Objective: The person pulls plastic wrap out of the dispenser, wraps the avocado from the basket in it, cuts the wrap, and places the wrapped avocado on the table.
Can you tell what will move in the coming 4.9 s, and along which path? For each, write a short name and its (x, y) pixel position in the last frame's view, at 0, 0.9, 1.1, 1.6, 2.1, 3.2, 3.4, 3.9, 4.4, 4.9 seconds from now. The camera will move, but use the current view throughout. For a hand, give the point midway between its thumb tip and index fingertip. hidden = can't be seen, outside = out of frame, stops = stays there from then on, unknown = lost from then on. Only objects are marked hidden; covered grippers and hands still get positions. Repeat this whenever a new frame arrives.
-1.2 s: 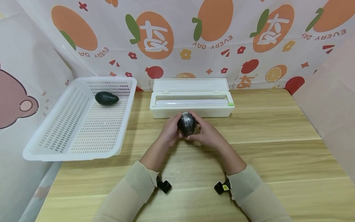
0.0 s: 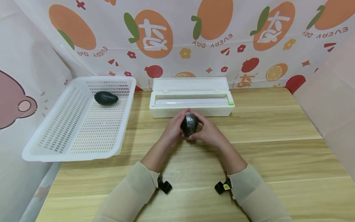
plastic-wrapped dark avocado: (189, 125) (185, 118) (187, 120) (191, 123) (189, 115) (190, 120) (190, 120) (193, 121) (195, 121) (189, 120)
left hand: (178, 110) (171, 107) (174, 109) (179, 112) (171, 109) (179, 113) (178, 111) (179, 111) (181, 111) (176, 111)
right hand: (179, 125) (188, 118) (187, 120) (192, 118) (193, 112) (190, 112) (189, 111) (191, 110) (192, 109) (180, 119)

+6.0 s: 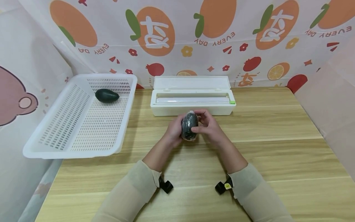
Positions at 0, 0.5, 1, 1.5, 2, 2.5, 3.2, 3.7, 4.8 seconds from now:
plastic-wrapped dark avocado: (190, 126) (189, 127) (189, 128) (190, 128) (189, 125) (193, 122) (192, 120) (192, 119) (247, 94)
left hand: (181, 116) (180, 117) (180, 117) (182, 117) (178, 112) (182, 112) (182, 111) (182, 111) (164, 103)
right hand: (184, 120) (184, 119) (183, 120) (185, 117) (183, 113) (187, 111) (181, 118) (182, 119) (241, 92)

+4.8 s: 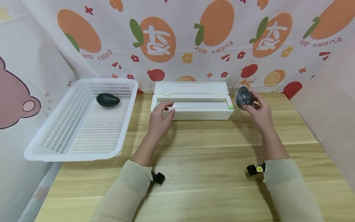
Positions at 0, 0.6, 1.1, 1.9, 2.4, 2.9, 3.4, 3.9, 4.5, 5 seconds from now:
plastic-wrapped dark avocado: (244, 99) (236, 99) (234, 98) (235, 98) (236, 103) stops
left hand: (165, 106) (156, 108) (157, 107) (156, 106) (165, 100) (151, 105) (152, 109) (152, 106) (154, 107) (149, 102)
right hand: (238, 97) (230, 96) (226, 94) (229, 93) (222, 93) (214, 106) (214, 109) (215, 106) (215, 105) (214, 103)

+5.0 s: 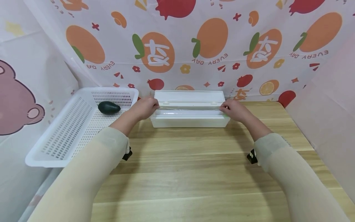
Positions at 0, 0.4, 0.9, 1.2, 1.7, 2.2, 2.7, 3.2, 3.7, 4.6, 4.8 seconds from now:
clear plastic wrap sheet: (190, 112) (190, 111) (190, 111) (190, 111) (190, 112) (190, 110) (189, 108) (190, 107) (190, 105) (190, 102) (190, 100)
left hand: (149, 109) (149, 108) (149, 105) (148, 105) (149, 108) (148, 105) (148, 102) (147, 98) (146, 94) (145, 86) (145, 84)
right hand: (211, 110) (211, 108) (211, 105) (212, 104) (212, 108) (212, 104) (212, 100) (214, 96) (214, 93) (216, 85) (217, 83)

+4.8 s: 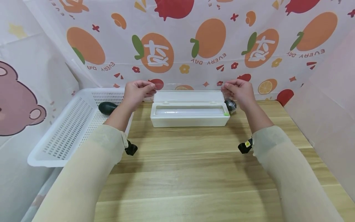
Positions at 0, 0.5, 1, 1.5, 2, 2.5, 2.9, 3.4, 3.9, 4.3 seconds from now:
clear plastic wrap sheet: (189, 100) (189, 97) (189, 95) (189, 92) (189, 90) (190, 86) (190, 83) (189, 78) (190, 73) (191, 70)
left hand: (145, 84) (143, 80) (143, 76) (142, 70) (141, 63) (141, 55) (140, 49) (136, 40) (133, 29) (129, 22)
right hand: (216, 83) (217, 79) (218, 74) (219, 68) (221, 62) (223, 55) (224, 48) (227, 38) (233, 28) (237, 19)

